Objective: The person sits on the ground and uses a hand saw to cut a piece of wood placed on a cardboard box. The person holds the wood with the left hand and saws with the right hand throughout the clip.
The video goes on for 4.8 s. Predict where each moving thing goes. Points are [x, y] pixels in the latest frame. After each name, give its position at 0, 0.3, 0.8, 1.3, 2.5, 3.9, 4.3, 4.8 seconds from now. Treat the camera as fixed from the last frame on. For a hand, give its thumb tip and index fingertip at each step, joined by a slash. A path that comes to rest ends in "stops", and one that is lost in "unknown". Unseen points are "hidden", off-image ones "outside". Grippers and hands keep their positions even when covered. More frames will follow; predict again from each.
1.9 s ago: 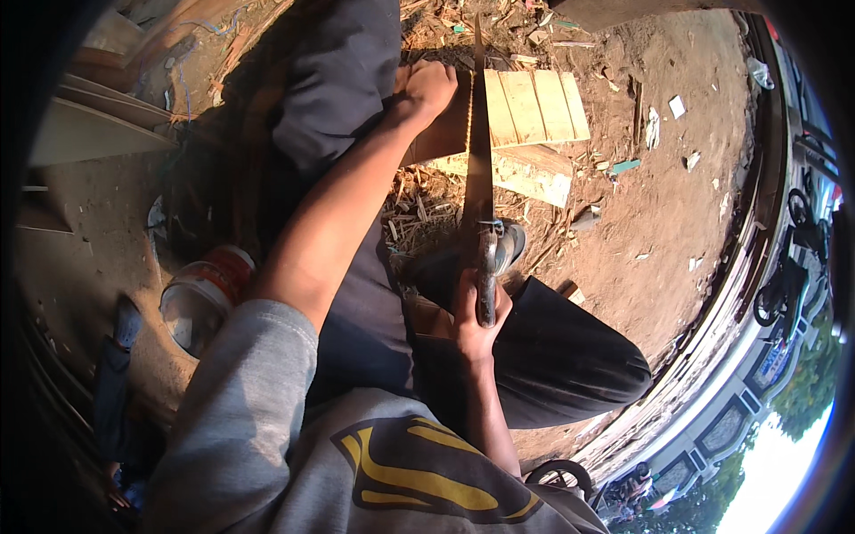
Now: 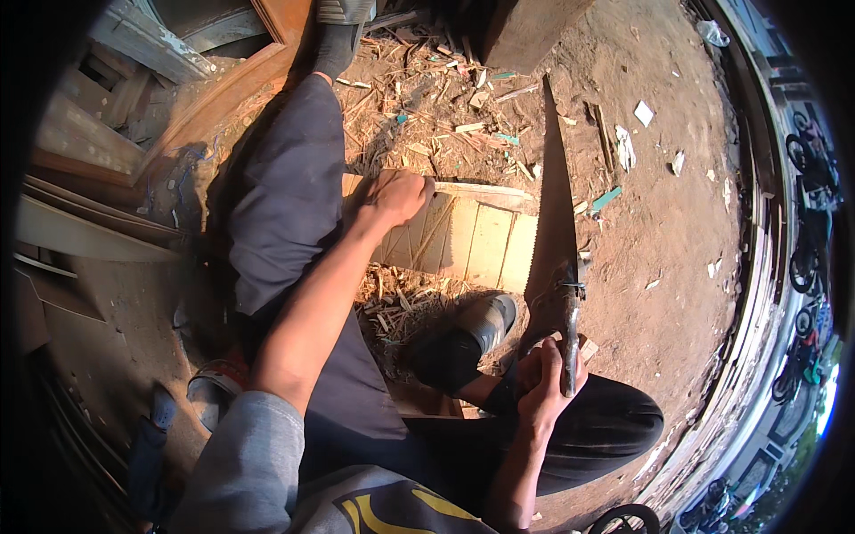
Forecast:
hand saw: [556, 247] [534, 238] [474, 264] [453, 270] [443, 277] [445, 280] [445, 278] [441, 270]
light wooden board with cut lines: [401, 231] [402, 231] [423, 222] [422, 221] [418, 215] stops
left hand: [421, 189]/[414, 191] [435, 184]/[415, 197] [409, 192]/[412, 173] [401, 206]/[400, 188] [409, 205]/[410, 177] [434, 215]/[408, 175] [434, 214]/[412, 176] [438, 217]/[415, 177]
right hand: [549, 344]/[544, 356] [533, 335]/[528, 347] [478, 358]/[477, 370] [459, 358]/[459, 375] [442, 361]/[440, 371] [445, 363]/[443, 367] [447, 361]/[446, 366] [443, 352]/[440, 358]

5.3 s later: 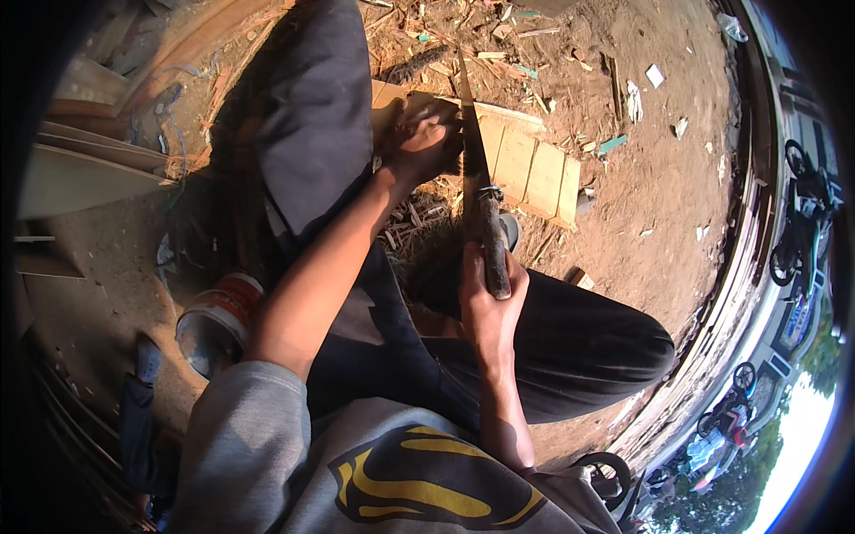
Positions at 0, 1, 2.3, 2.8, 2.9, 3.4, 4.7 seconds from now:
hand saw: [477, 170] [482, 181] [480, 179] [486, 162] [484, 164] [481, 187] [483, 189]
left hand: [456, 146]/[462, 131] [437, 140]/[437, 131] [458, 144]/[456, 135] [460, 146]/[453, 137] [463, 144]/[455, 132] [463, 140]/[448, 137] [471, 138]/[452, 135]
right hand: [477, 253]/[474, 273] [481, 266]/[476, 272] [472, 260]/[468, 266] [480, 246]/[474, 249] [481, 245]/[476, 249] [476, 270]/[471, 277] [480, 268]/[478, 284]

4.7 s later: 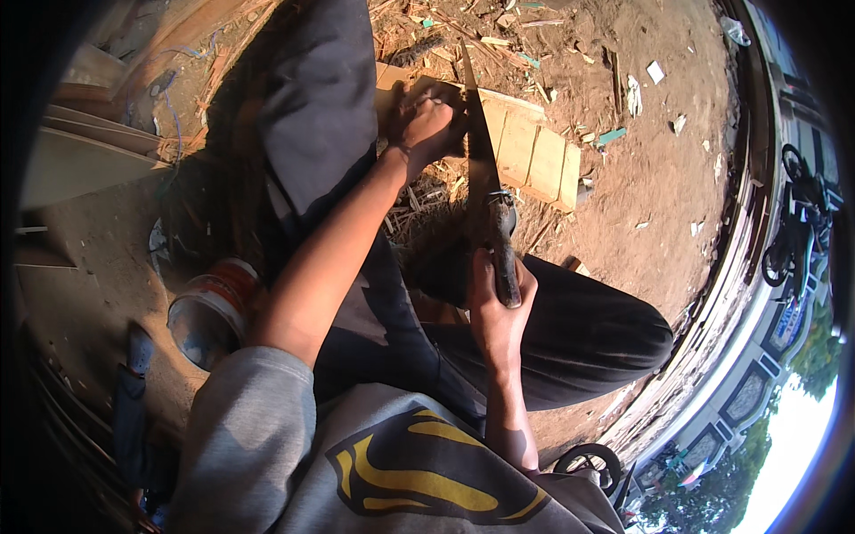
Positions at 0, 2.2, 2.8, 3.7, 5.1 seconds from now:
hand saw: [484, 171] [488, 172] [484, 141] [486, 150] [490, 182]
left hand: [469, 123]/[450, 120] [436, 121]/[428, 114] [455, 112]/[453, 111] [459, 119]/[450, 116] [454, 119]/[437, 119]
right hand: [481, 251]/[478, 267] [483, 258]/[479, 263] [489, 212]/[486, 232] [485, 229]/[477, 236] [489, 269]/[486, 278]

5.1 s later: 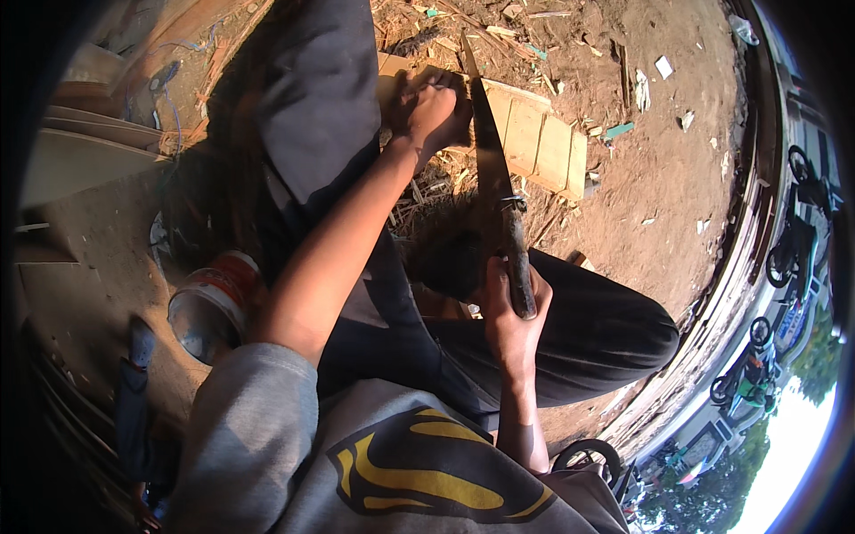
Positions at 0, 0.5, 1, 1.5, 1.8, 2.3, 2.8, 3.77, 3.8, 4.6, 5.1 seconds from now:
hand saw: [493, 174] [486, 165] [489, 139] [487, 146] [488, 146] [500, 154] [499, 163] [500, 138] [497, 131] stops
left hand: [457, 110]/[440, 109] [431, 110]/[426, 107] [449, 105]/[447, 82] [423, 108]/[430, 83] [416, 108]/[437, 69] [426, 97]/[432, 75] [434, 101]/[433, 86] [428, 108]/[432, 74] [429, 110]/[436, 75] [457, 110]/[457, 86] [453, 111]/[461, 89]
right hand: [492, 263]/[488, 272] [486, 249]/[482, 262] [489, 218]/[485, 230] [485, 233]/[482, 250] [488, 233]/[484, 250] [516, 244]/[507, 255] [505, 258]/[501, 268] [503, 222]/[499, 230] [504, 213]/[501, 222] [489, 193]/[490, 205] [490, 202]/[486, 211]

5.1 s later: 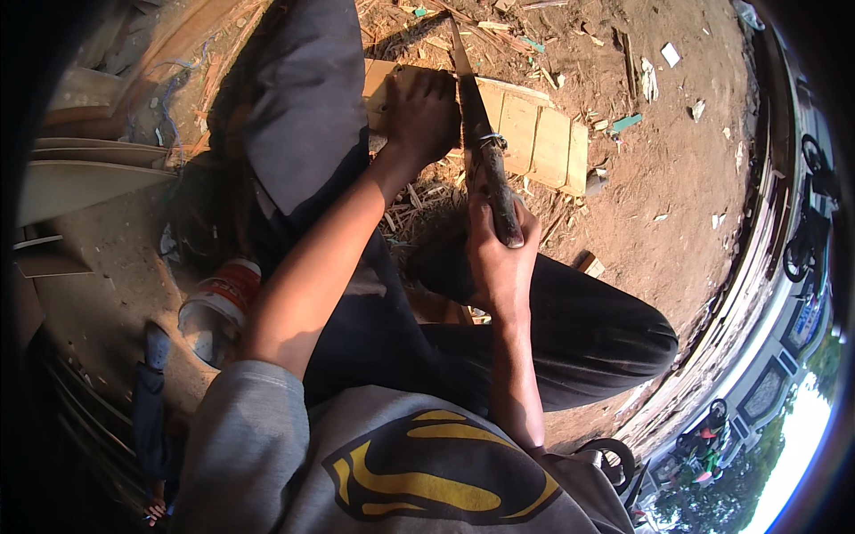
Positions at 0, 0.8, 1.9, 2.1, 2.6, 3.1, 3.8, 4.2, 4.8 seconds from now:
hand saw: [480, 128] [478, 128] [480, 138] [482, 147] [491, 171] [486, 167] [482, 154] [487, 149] [483, 147]
left hand: [446, 112]/[453, 88] [454, 108]/[448, 85] [446, 113]/[440, 83] [445, 107]/[443, 78] [436, 102]/[436, 77] [442, 109]/[441, 88] [448, 104]/[439, 77] [447, 107]/[442, 90] [439, 111]/[438, 90]
right hand: [478, 210]/[475, 219] [477, 211]/[475, 217] [487, 225]/[482, 233] [485, 237]/[481, 242] [498, 268]/[493, 276] [491, 264]/[488, 271] [487, 250]/[484, 257] [493, 241]/[489, 248] [491, 239]/[487, 247]

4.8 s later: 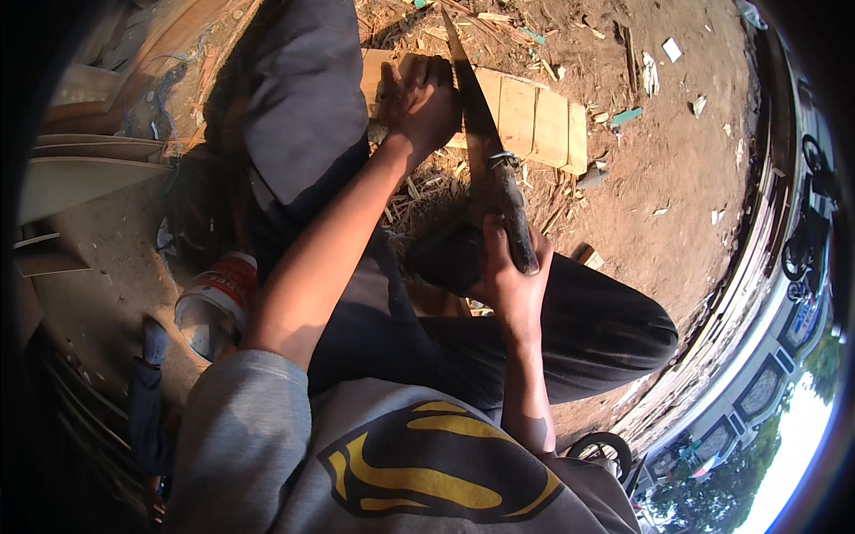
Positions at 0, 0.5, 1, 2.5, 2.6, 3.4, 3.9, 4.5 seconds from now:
hand saw: [484, 138] [482, 112] [486, 120] [601, 139] [604, 142] [495, 118] [449, 159] [440, 158]
light wooden board with cut lines: [436, 95] [437, 95] [436, 93] [426, 86] [427, 86] [380, 103] [394, 100] [393, 100]
left hand: [439, 102]/[437, 81] [448, 100]/[444, 69] [432, 101]/[433, 69] [414, 128]/[432, 59] [415, 127]/[434, 58] [377, 154]/[411, 67] [406, 99]/[395, 61] [417, 98]/[397, 63]
right hand: [491, 231]/[487, 239] [489, 199]/[485, 210] [495, 200]/[492, 216] [575, 271]/[565, 282] [578, 265]/[570, 279] [509, 233]/[508, 256] [468, 250]/[470, 278] [467, 254]/[465, 272]

